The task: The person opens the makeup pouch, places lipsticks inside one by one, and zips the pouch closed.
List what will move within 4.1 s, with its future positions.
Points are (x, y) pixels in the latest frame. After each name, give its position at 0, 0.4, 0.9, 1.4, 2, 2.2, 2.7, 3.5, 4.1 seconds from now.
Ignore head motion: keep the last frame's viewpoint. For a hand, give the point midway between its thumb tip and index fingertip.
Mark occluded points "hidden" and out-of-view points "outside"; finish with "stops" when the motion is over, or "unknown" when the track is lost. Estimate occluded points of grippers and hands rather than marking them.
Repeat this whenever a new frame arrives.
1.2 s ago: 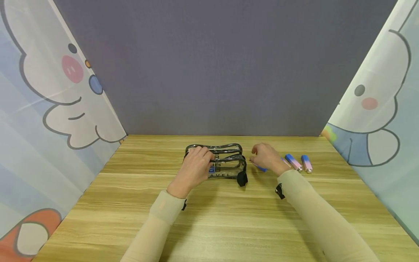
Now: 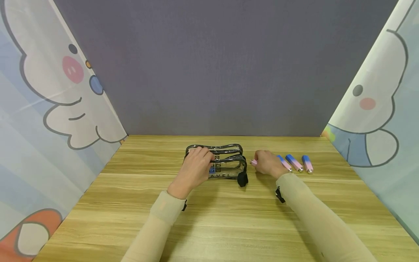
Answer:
blue and pink lipstick: (258, 164) (258, 164) (257, 165) (257, 163) (256, 161) (256, 160) (255, 158) (252, 153) (250, 149)
right hand: (257, 165) (257, 168) (255, 168) (254, 167) (256, 164) (255, 163) (253, 160) (251, 155) (250, 152)

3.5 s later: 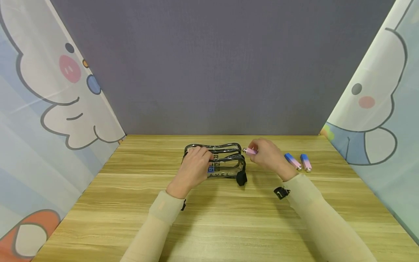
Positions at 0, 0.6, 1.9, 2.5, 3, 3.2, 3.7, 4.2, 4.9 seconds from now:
blue and pink lipstick: (251, 152) (249, 149) (242, 142) (238, 141) (233, 141) (232, 140) (228, 141) (225, 143) (222, 146)
right hand: (250, 155) (249, 151) (241, 144) (236, 142) (231, 142) (230, 142) (227, 142) (222, 143) (219, 146)

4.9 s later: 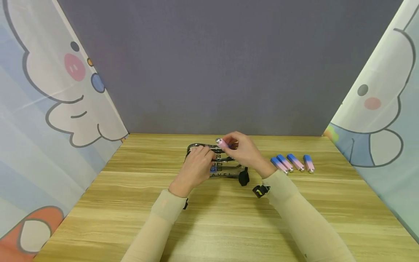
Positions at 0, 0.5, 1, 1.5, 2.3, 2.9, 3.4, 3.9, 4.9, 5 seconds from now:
blue and pink lipstick: (225, 146) (224, 147) (223, 149) (222, 149) (216, 174) stops
right hand: (221, 146) (220, 149) (220, 151) (220, 152) (222, 150) (227, 150) (235, 147) (247, 146) (266, 153) (268, 154)

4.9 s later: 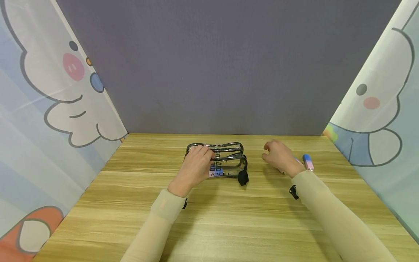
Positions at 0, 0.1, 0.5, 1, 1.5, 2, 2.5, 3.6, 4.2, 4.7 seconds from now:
blue and pink lipstick: hidden hidden hidden (276, 161) (274, 162) (273, 162) (272, 163) (265, 162) (262, 158) (258, 156)
right hand: (266, 153) (268, 154) (273, 157) (278, 166) (275, 165) (273, 167) (272, 167) (262, 166) (261, 160) (258, 158)

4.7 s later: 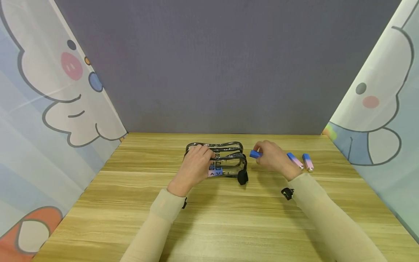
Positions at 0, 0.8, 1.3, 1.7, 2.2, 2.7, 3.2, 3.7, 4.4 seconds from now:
blue and pink lipstick: (258, 155) (254, 151) (252, 147) (250, 144) (246, 141) (242, 139) (237, 137) (231, 137) (227, 142)
right hand: (258, 158) (255, 152) (253, 148) (250, 145) (246, 142) (242, 139) (236, 138) (231, 138) (226, 142)

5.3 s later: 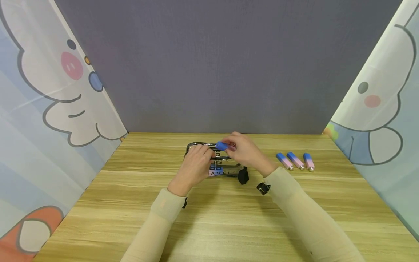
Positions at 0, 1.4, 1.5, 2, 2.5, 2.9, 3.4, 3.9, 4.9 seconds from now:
blue and pink lipstick: (225, 147) (223, 165) stops
right hand: (223, 148) (223, 148) (223, 149) (231, 148) (240, 147) (246, 148) (255, 148) (262, 149) (277, 154)

